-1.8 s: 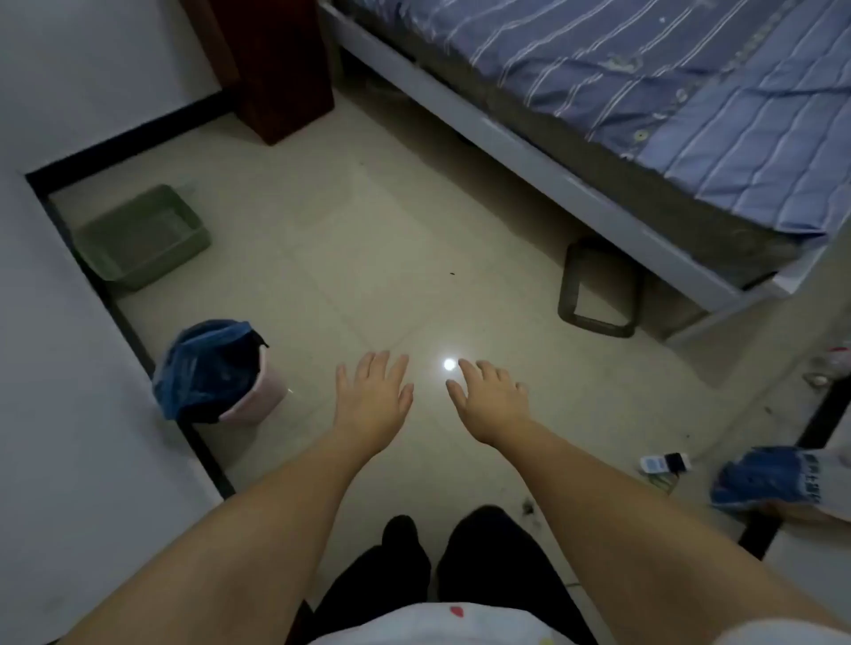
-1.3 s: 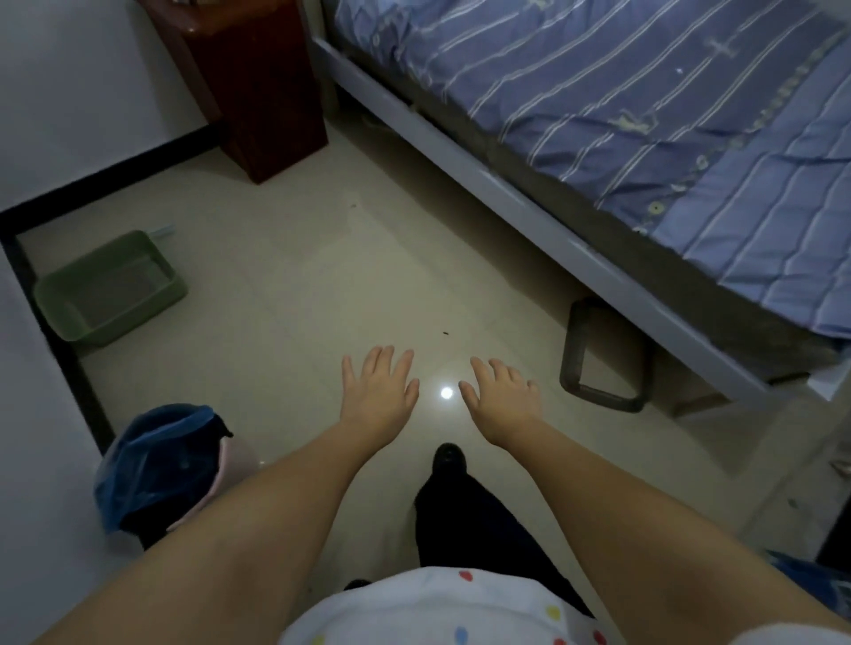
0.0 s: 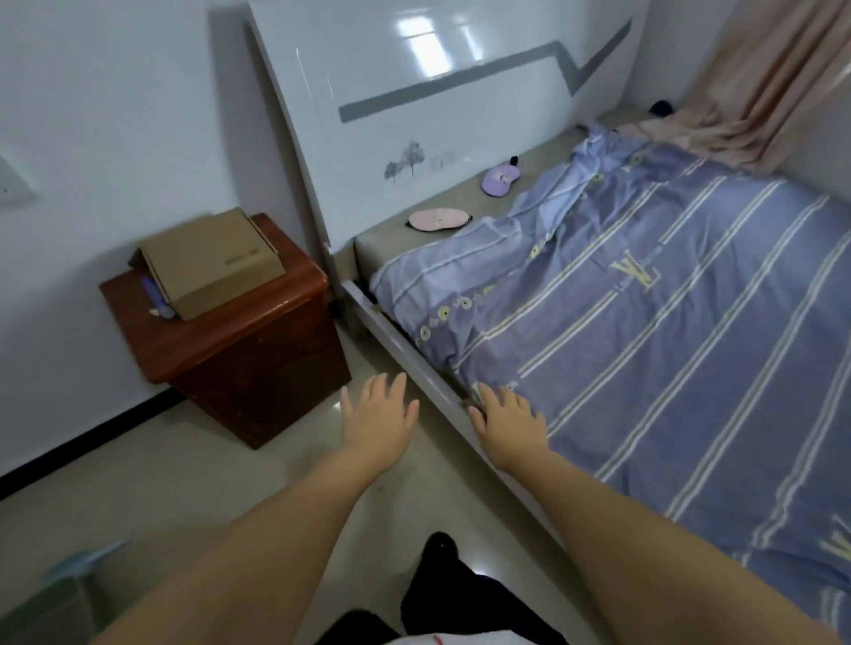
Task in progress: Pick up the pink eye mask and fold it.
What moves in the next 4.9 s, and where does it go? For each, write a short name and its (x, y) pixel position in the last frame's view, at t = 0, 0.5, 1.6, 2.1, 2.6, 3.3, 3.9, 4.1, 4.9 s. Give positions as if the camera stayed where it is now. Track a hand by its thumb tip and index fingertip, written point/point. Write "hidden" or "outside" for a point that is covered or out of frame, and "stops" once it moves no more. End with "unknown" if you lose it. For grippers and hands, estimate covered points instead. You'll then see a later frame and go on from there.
pink eye mask: (439, 218) (439, 218) (433, 192) (417, 115) (406, 98) (424, 88) (391, 110) (371, 125) (309, 116)
left hand: (412, 396)/(400, 368) (396, 235)/(391, 224) (412, 196)/(408, 198) (414, 103)/(423, 98) (389, 100)/(387, 99) (381, 103)/(382, 110) (348, 140)/(355, 142) (333, 155)/(340, 168) (316, 114)/(318, 125)
right hand: (472, 405)/(483, 382) (447, 252)/(455, 249) (451, 182)/(451, 188) (419, 103)/(436, 83) (404, 76)/(414, 100) (427, 82)/(420, 84) (404, 113)/(402, 109) (385, 121)/(373, 115) (314, 99)/(300, 80)

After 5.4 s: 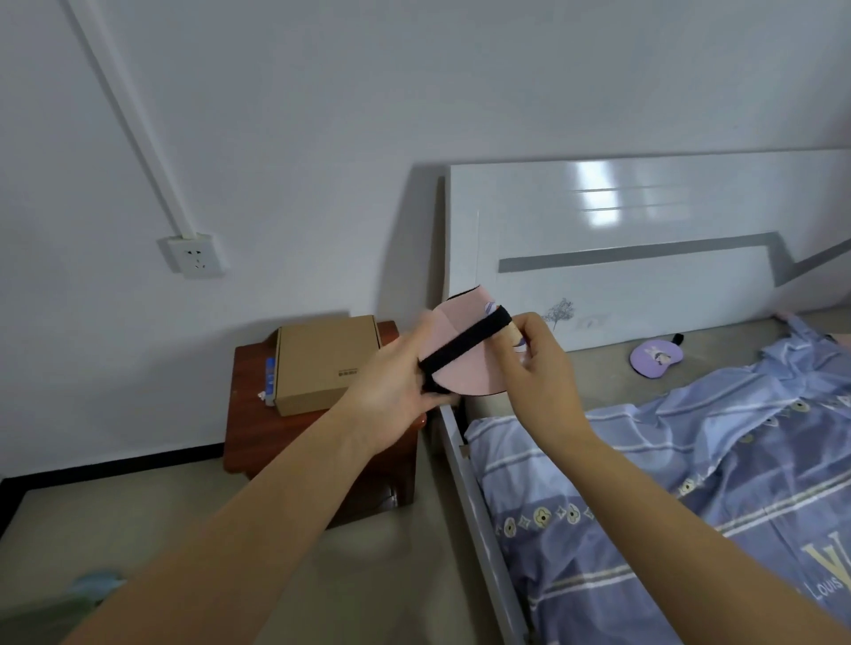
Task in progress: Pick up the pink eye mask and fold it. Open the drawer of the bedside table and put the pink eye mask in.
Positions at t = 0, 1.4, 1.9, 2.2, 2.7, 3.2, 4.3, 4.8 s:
pink eye mask: (469, 343) (380, 462) (387, 453) (395, 484) (395, 505) (317, 476) (287, 480) (287, 480)
wooden drawer with red-brown front: hidden (346, 469) (342, 464) (346, 484) (351, 494) stops
left hand: (434, 320)/(457, 323) (278, 479)/(258, 475) (264, 482)/(261, 468) (264, 517)/(248, 503) (260, 513)/(246, 521) (304, 476)/(307, 477) (277, 509)/(281, 499) (378, 428)/(377, 419)
right hand: (495, 319)/(500, 349) (390, 460)/(392, 457) (401, 450)/(398, 444) (410, 484)/(409, 476) (409, 504)/(410, 503) (325, 477)/(331, 475) (322, 487)/(338, 487) (400, 447)/(412, 424)

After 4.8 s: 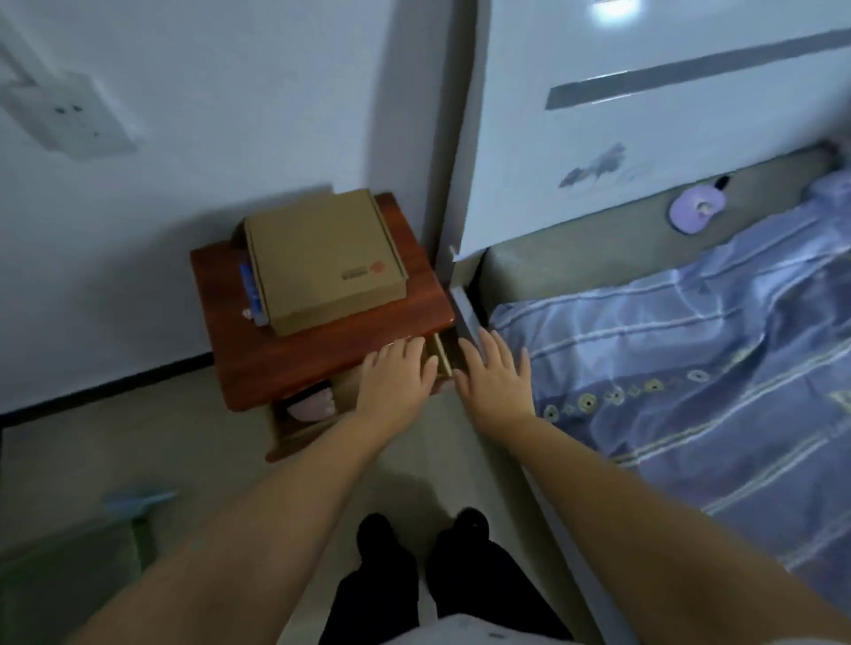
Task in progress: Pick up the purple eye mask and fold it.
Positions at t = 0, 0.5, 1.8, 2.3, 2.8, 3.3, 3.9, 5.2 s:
purple eye mask: (697, 207) (697, 207) (719, 196) (824, 231) outside outside outside outside
left hand: (431, 355)/(421, 338) (675, 248)/(657, 234) (653, 260)/(652, 237) (806, 213)/(778, 225) outside outside outside outside
right hand: (456, 369)/(463, 337) (718, 282)/(732, 266) (719, 221)/(710, 203) outside outside outside outside outside

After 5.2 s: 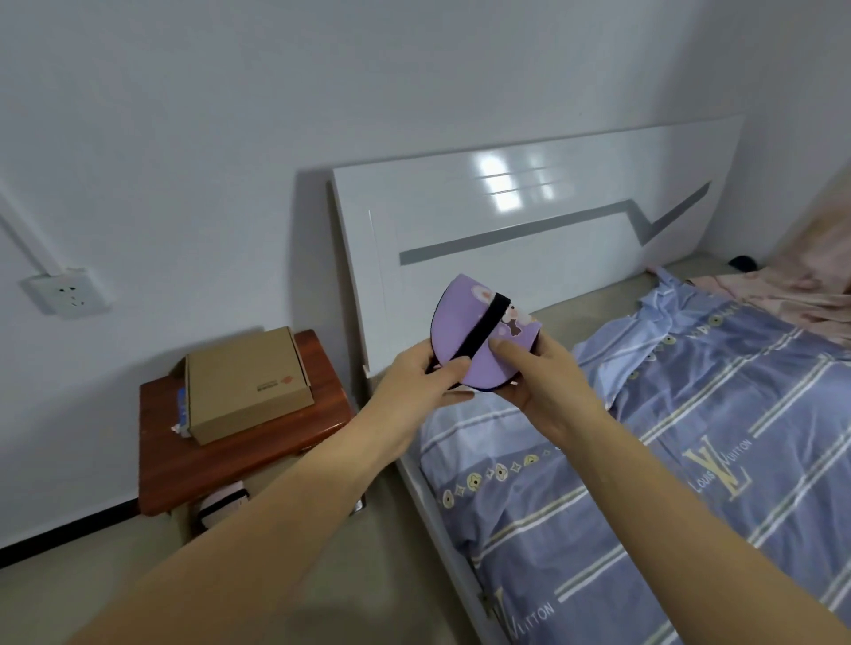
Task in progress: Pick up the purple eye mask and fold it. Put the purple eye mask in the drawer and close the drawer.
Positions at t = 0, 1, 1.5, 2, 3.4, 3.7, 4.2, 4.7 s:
purple eye mask: (481, 332) (282, 497) (285, 485) (276, 490) (273, 487) stops
left hand: (469, 351)/(476, 338) (262, 509)/(266, 505) (269, 492)/(271, 487) (253, 502)/(247, 501) (268, 510)/(271, 520) (264, 502)/(266, 496) (264, 499)/(268, 494) (272, 507)/(269, 493)
right hand: (490, 337)/(486, 321) (295, 480)/(300, 494) (302, 470)/(300, 474) (290, 488)/(306, 473) (285, 491)/(273, 486) (268, 496)/(272, 500) (290, 485)/(282, 489) (307, 490)/(304, 497)

